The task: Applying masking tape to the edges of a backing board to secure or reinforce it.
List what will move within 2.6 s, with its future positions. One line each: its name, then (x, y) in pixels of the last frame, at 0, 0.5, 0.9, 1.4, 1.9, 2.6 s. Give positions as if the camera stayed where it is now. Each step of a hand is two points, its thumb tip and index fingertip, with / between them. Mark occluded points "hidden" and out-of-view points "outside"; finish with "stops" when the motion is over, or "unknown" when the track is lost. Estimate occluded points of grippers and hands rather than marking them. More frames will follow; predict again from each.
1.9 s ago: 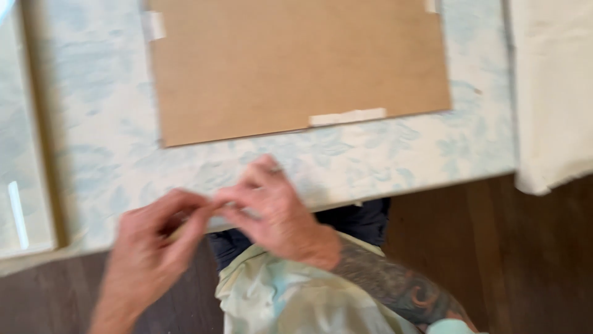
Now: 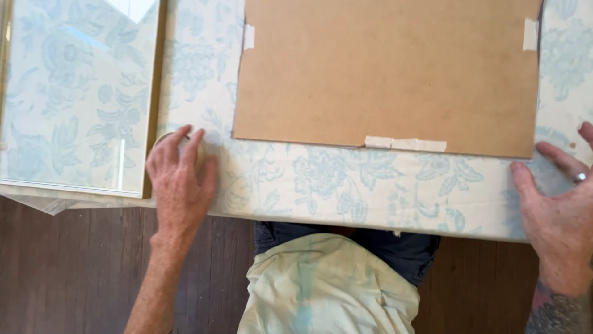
brown backing board with taped edges: (389, 60) (389, 60) (389, 60) (392, 45) (380, 52) (382, 75)
left hand: (213, 157)/(202, 130) (254, 149)/(224, 110) (258, 146)/(228, 108) (236, 111)/(235, 106) (226, 114)/(229, 106) (221, 144)/(222, 128)

